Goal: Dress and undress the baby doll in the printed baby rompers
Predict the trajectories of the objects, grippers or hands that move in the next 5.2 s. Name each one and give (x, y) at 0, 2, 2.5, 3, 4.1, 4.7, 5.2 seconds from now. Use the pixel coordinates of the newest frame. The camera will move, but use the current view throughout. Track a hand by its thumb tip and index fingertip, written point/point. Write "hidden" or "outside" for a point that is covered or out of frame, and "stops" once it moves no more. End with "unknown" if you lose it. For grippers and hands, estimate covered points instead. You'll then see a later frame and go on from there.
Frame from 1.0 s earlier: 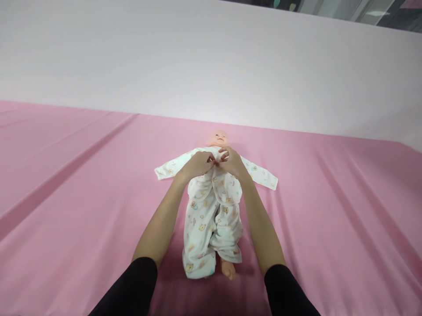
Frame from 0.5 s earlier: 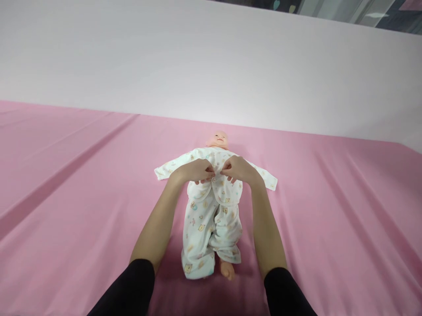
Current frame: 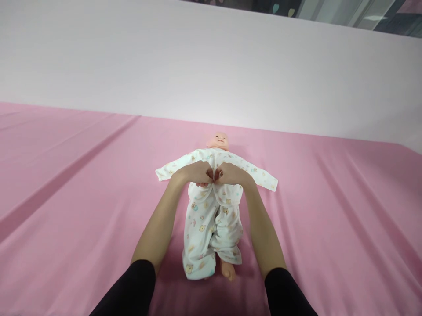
printed baby top with neck label: (216, 165) (210, 168) (241, 173) stops
printed baby pants: (211, 230) (211, 230) (214, 223) (214, 232) (214, 237) (213, 244) (214, 245)
left hand: (210, 183)/(209, 186) (159, 163)/(157, 153) (212, 188)/(217, 174) (214, 211)/(210, 201) (209, 226)/(206, 217) (199, 279)/(206, 229) (210, 279)/(205, 242)
right hand: (218, 184)/(216, 184) (234, 158)/(240, 171) (264, 166)/(263, 162) (226, 201)/(228, 196) (225, 216)/(228, 216) (219, 278)/(231, 229) (221, 270)/(233, 233)

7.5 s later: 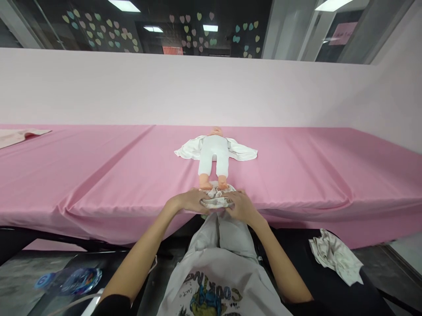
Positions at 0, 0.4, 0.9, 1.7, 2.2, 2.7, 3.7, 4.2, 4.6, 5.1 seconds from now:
printed baby pants: (217, 197) (219, 233) (256, 255) (238, 212) (261, 237) (264, 218) outside (371, 306) (321, 293) hidden
left hand: (213, 213)/(209, 209) (214, 246)/(216, 224) (217, 269)/(192, 271) (234, 191)/(227, 179) (260, 260)/(261, 232) (248, 253)/(248, 248) (240, 249)/(244, 249) (240, 252)/(243, 251) (247, 268)/(256, 262) (199, 140)/(190, 133)
right hand: (226, 206)/(221, 198) (237, 235)/(240, 225) (289, 255)/(284, 250) (247, 185)/(253, 192) (274, 193)/(276, 185) (278, 182)/(282, 173) (336, 258)/(333, 269) unknown

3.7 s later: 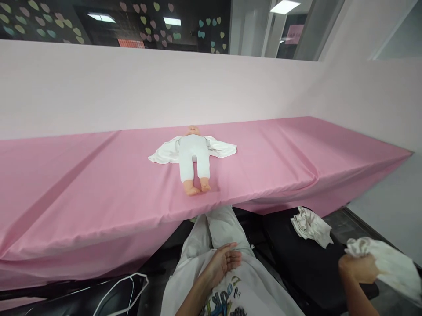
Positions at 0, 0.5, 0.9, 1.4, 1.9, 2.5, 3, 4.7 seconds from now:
printed baby pants: (386, 263) (341, 270) (320, 272) stops
left hand: (232, 245)/(236, 244) (232, 249)/(235, 247) (239, 265)/(247, 256) (174, 142)/(163, 135) (170, 143)/(165, 143) (162, 148)/(153, 144) (159, 152)/(160, 149) (184, 143)/(177, 141)

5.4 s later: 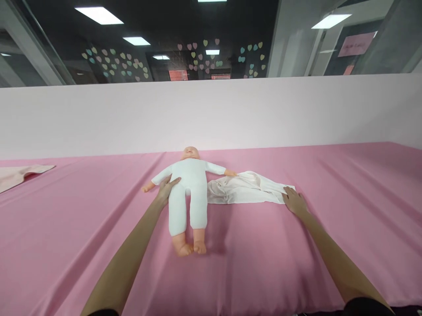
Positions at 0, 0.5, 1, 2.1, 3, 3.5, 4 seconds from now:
printed baby top with neck label: (248, 190) (245, 190) (242, 188) hidden outside hidden hidden
left hand: (182, 179)/(180, 173) (177, 179)/(176, 177) (177, 179)/(166, 172) unknown
right hand: (285, 194)/(284, 189) (285, 194)/(281, 188) (254, 174)/(248, 172) unknown

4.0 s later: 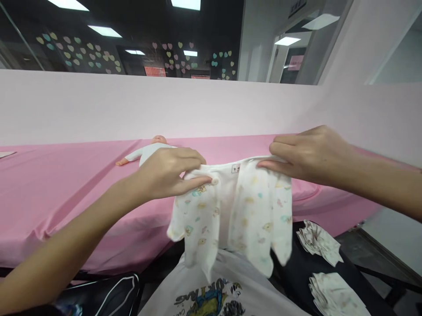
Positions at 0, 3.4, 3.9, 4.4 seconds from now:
second printed baby top, white inside: (320, 241) hidden hidden (319, 143)

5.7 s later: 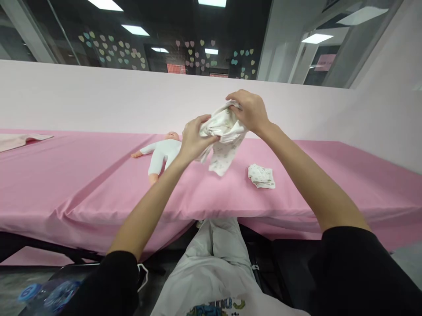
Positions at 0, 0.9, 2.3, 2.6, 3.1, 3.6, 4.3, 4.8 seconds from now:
second printed baby top, white inside: (224, 134) (232, 167) (234, 164) (234, 150) (236, 149) (220, 134) (218, 182) (214, 174)
left hand: (217, 136)/(212, 122) (225, 129)/(222, 137) (228, 156)/(229, 151) (226, 150)/(231, 144) (202, 134)/(195, 136) (170, 107)/(170, 108) (191, 153)/(190, 154) (183, 145)/(185, 144)
right hand: (232, 104)/(226, 100) (211, 118)/(220, 124) (237, 118)/(236, 116) (239, 104)/(242, 106) (266, 109)/(269, 106) (278, 89)/(280, 85) (234, 153)/(234, 152) (230, 150)/(229, 148)

